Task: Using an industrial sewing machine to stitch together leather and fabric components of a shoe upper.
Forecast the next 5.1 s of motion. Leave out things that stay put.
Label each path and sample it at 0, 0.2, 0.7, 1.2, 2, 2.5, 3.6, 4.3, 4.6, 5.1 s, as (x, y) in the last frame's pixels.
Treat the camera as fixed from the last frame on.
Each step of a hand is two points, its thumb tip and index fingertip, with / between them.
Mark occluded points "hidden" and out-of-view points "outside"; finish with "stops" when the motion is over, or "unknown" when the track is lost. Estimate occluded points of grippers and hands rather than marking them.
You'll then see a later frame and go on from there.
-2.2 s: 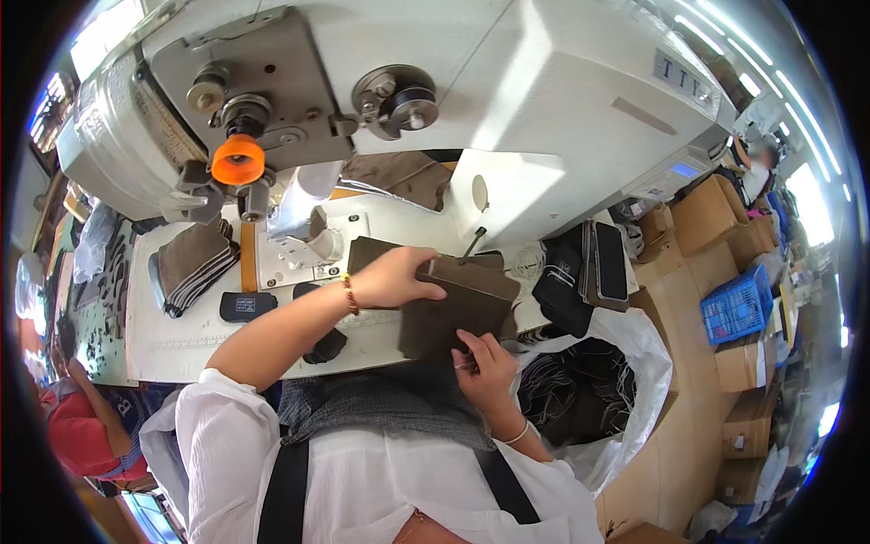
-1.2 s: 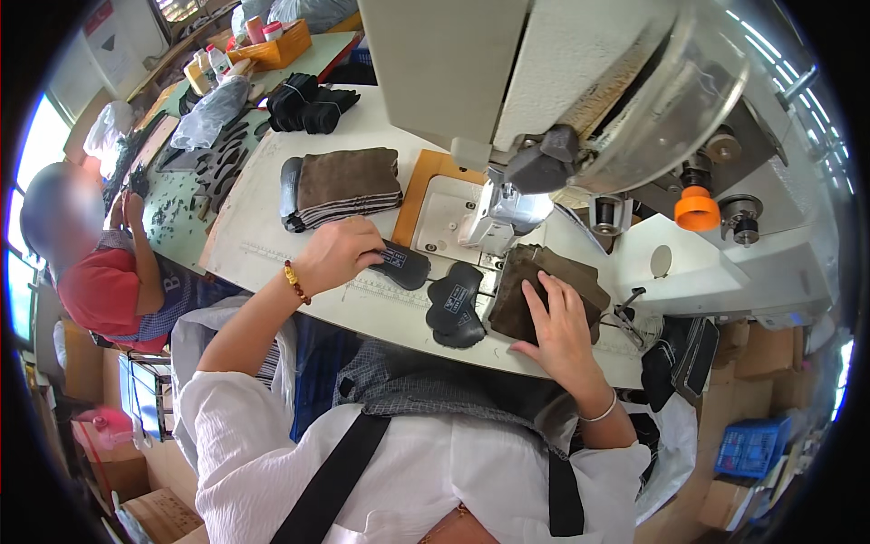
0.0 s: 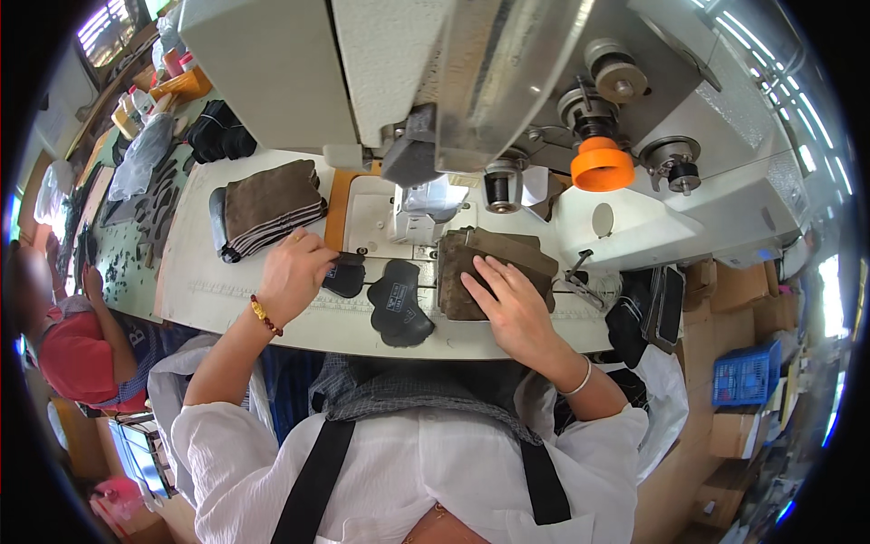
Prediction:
brown leather shoe tongue with dark lining: (500, 269) (506, 274) (498, 298) (447, 255) (443, 286) (437, 277) (443, 279) (424, 268) (423, 268) (430, 273)
black oval label patch: (339, 273) (340, 269) (321, 248) (364, 258) (401, 272) (397, 271) (396, 258) (386, 255) (380, 254) (395, 263)
left hand: (325, 266)/(332, 254) (327, 272)/(334, 261) (316, 249)/(324, 240) (363, 264)/(352, 251) (389, 246)/(393, 233) (384, 250)/(387, 231) (397, 227)/(405, 209) (379, 227)/(400, 207) (386, 241)/(401, 216) (376, 250)/(396, 232)
right hand: (497, 302)/(470, 274) (521, 296)/(512, 264) (517, 283)/(502, 261) (458, 277)/(433, 244) (485, 269)/(444, 258) (496, 249)/(435, 249) (489, 256)/(433, 239) (468, 262)/(440, 236) (453, 277)/(445, 266) (456, 277)/(446, 264)

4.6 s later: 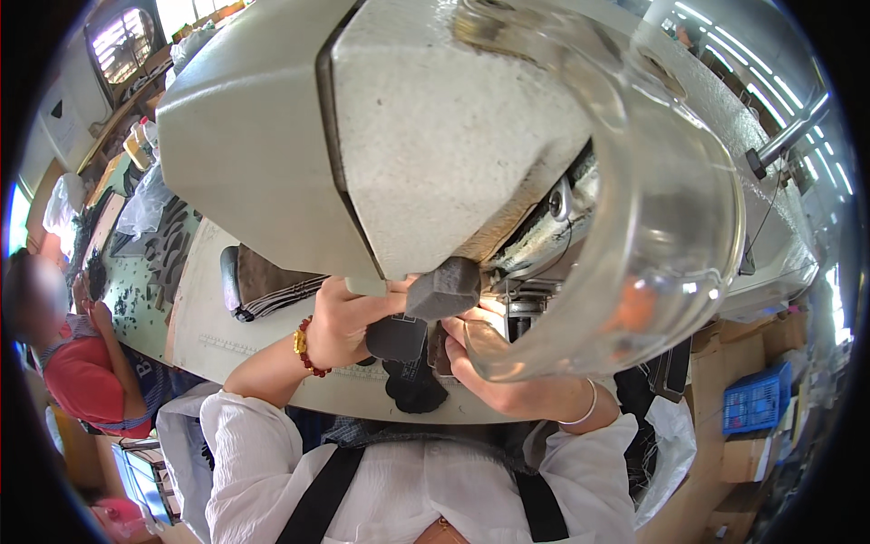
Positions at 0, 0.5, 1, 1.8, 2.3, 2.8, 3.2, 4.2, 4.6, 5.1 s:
black oval label patch: (397, 337) (411, 343) (394, 325) (411, 347) (418, 349) (415, 342) hidden hidden hidden hidden
left hand: (402, 322)/(418, 303) (392, 328)/(412, 313) (404, 321)/(408, 301) (406, 324)/(411, 319) (407, 331)/(412, 325) (399, 311)/(419, 292) (396, 304)/(414, 296) (403, 317)/(419, 309) (397, 300)/(406, 296) (402, 295)/(413, 297)
right hand: (468, 356)/(460, 347) (470, 357)/(462, 346) (468, 352)/(456, 349) (463, 354)/(462, 353) (477, 353)/(458, 346) (477, 338)/(456, 322) (476, 312)/(460, 301) (464, 333)/(445, 319) (465, 336)/(446, 315) (469, 314)/(452, 309)

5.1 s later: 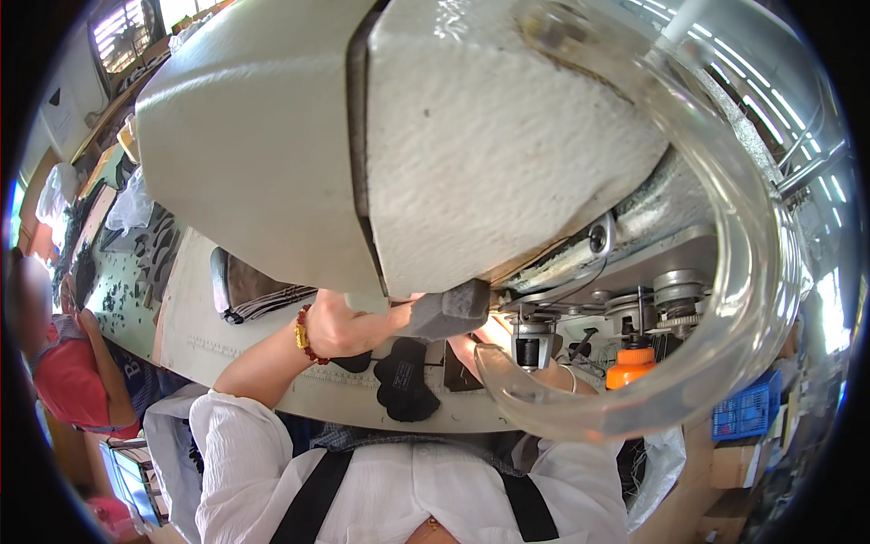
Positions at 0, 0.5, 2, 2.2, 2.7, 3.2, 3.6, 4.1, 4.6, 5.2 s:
brown leather shoe tongue with dark lining: hidden hidden hidden hidden hidden hidden hidden hidden (340, 258) (327, 298)
black oval label patch: hidden hidden hidden hidden hidden hidden hidden hidden (278, 254) (258, 332)
left hand: (396, 303)/(407, 305) (391, 307)/(409, 304) (392, 301)/(401, 307) (393, 297)/(395, 300) (394, 305)/(400, 299) (403, 299)/(408, 287) (395, 297)/(401, 292) (404, 241)/(414, 231) (285, 264)/(279, 265) (264, 325)/(275, 319)
right hand: (463, 323)/(448, 318) (451, 321)/(448, 308) (464, 331)/(457, 320) (458, 325)/(451, 314) (462, 331)/(456, 319) (460, 311)/(454, 290) (475, 348)/(459, 327) (484, 319)/(486, 305) (465, 363)/(461, 350) (393, 389)/(383, 374)

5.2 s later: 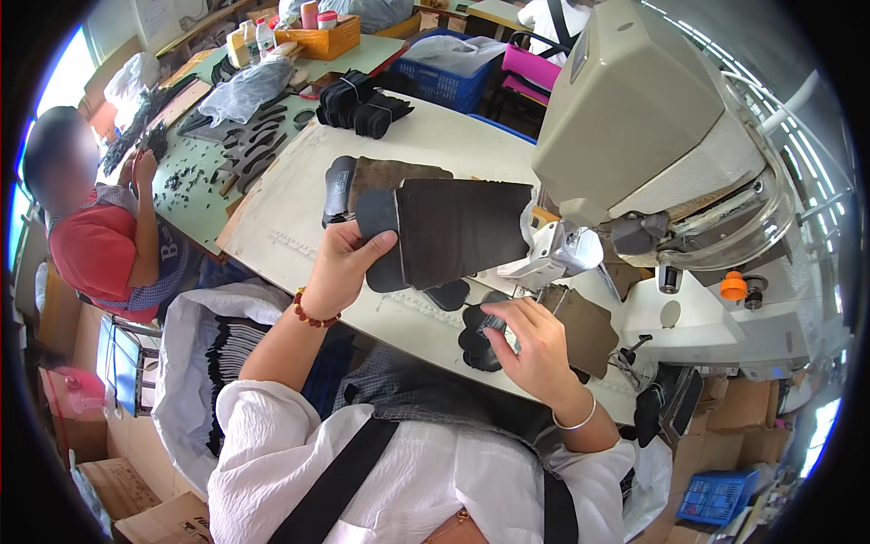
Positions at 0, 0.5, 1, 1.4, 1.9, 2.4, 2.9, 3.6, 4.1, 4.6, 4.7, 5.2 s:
brown leather shoe tongue with dark lining: (462, 228) (461, 241) (428, 242) (408, 228) (413, 221) (419, 232) (417, 234) (416, 249) (401, 192) (403, 180) (402, 179) (407, 190)
black oval label patch: (379, 239) (384, 275) (358, 265) (340, 242) (356, 250) (353, 244) (353, 240) (353, 251) (330, 176) (336, 186) stops
left hand: (391, 234)/(401, 233) (398, 274)/(404, 266) (371, 264)/(375, 264) (355, 240)/(359, 244) (370, 249)/(364, 260) (368, 242)/(363, 256) (366, 235)/(363, 247) (368, 254)/(367, 256) (331, 173)/(341, 161) (341, 190)/(353, 185) (340, 184)/(349, 179) (311, 191)/(342, 191)
right hand: (489, 329)/(490, 311) (418, 288)/(432, 264) (383, 277)/(388, 272) (370, 285)/(379, 279) (384, 256)/(390, 251) (381, 284)/(391, 276) (368, 335)/(376, 324) (397, 241)/(405, 229) (374, 344)/(384, 332) (454, 378)/(464, 374) (463, 379)/(471, 374) (534, 366)/(547, 351)

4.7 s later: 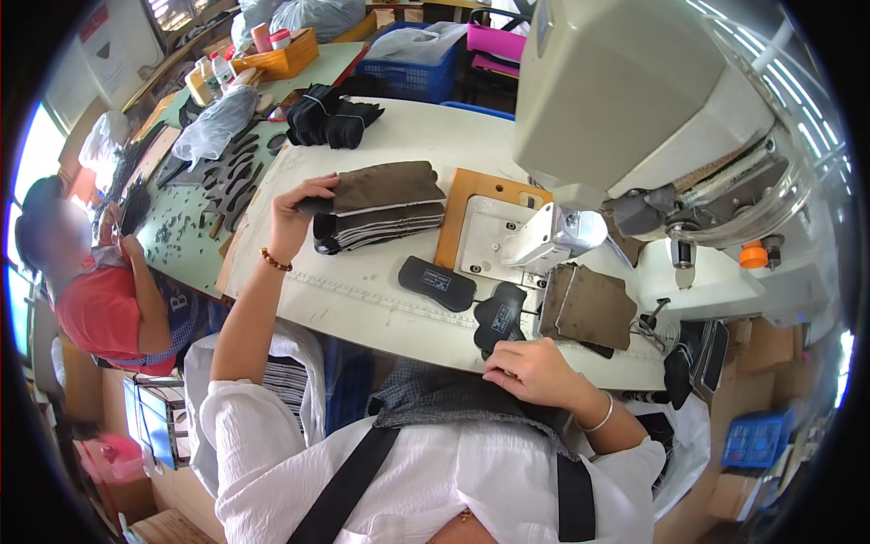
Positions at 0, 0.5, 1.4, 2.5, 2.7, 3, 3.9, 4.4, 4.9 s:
brown leather shoe tongue with dark lining: (385, 186) (424, 199) stops
brown leather shoe tongue with dark lining: (595, 307) (595, 307) (593, 303) (591, 297) (593, 293) (592, 285) (597, 333) (566, 308) (599, 310)
black oval label patch: (436, 283) (436, 283) (449, 288) (449, 287) (448, 290) (449, 288) (535, 271) (520, 299) (560, 340)
left hand: (324, 204)/(332, 196) (297, 217)/(328, 211) (427, 295)/(432, 281) (421, 296)/(429, 283) (422, 291)/(432, 278) (419, 289)/(436, 276) (526, 287)/(522, 264) (540, 311)/(524, 307) (550, 334)/(570, 325)
right hand: (485, 378)/(493, 372) (555, 351)/(565, 334) (570, 341)/(579, 303) (586, 326)/(580, 297) (589, 322)/(582, 297) (599, 301)/(594, 279) (618, 326)/(606, 302) (569, 315)/(588, 301) (579, 324)/(591, 328)

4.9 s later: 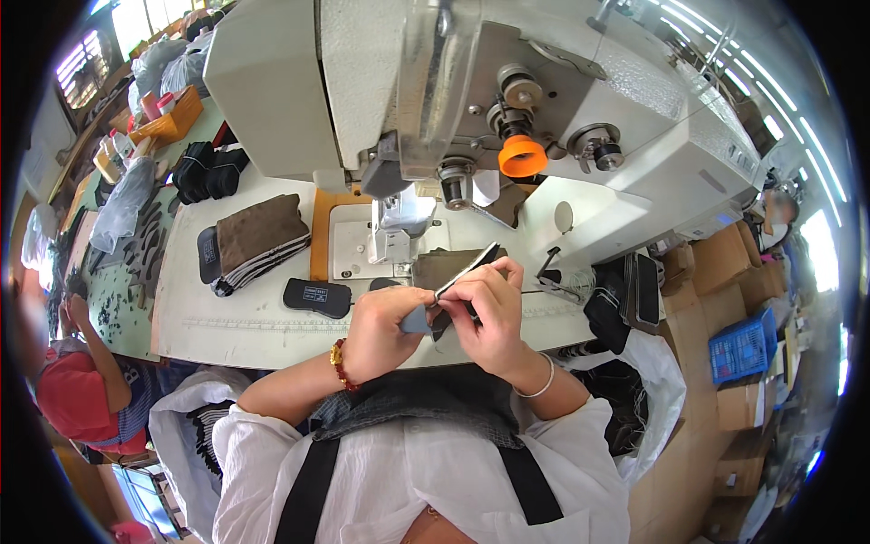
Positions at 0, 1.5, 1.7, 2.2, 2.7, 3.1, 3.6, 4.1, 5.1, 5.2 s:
brown leather shoe tongue with dark lining: (462, 280) (426, 272) (424, 281) hidden hidden hidden (422, 278) (416, 283) (404, 280) (405, 281)
black oval label patch: (416, 320) (377, 277) (385, 275) (386, 293) (385, 289) (384, 287) (388, 282) (387, 278) (349, 260) (359, 270)
left hand: (423, 316)/(437, 302) (366, 275)/(380, 254) (368, 266)/(381, 240) (365, 276)/(376, 265) (365, 269)/(366, 260) (361, 271)/(367, 257) (366, 258)/(380, 235) (373, 256)/(379, 239) (367, 252)/(378, 223) (367, 259)/(379, 227)
right hand: (443, 299)/(451, 300) (446, 279)/(413, 234) (444, 281)/(416, 252) (421, 297)/(430, 302) (427, 289)/(427, 286) (423, 291)/(412, 269) (439, 276)/(411, 238) (422, 285)/(404, 233) (437, 285)/(414, 257) (435, 286)/(412, 263)

